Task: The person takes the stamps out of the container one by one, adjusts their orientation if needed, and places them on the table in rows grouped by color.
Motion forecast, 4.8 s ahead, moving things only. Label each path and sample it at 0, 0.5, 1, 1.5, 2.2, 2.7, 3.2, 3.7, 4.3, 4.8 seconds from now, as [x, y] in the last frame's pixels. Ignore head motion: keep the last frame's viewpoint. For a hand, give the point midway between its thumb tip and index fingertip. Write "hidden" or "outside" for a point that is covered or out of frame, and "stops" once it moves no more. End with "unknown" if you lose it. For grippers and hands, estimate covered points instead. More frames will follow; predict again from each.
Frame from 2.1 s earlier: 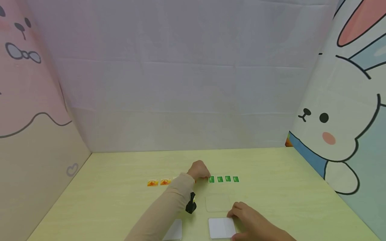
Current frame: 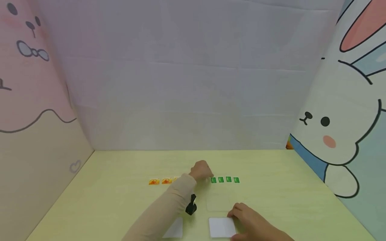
left hand: [210, 176] [211, 179] [210, 183] [209, 185] [206, 187] [204, 191] [204, 195] [201, 199] [193, 202] [188, 205]
right hand: [227, 229] [227, 230] [227, 230] [227, 230] [227, 230] [228, 229] [230, 226] [232, 224] [231, 219] [230, 218]

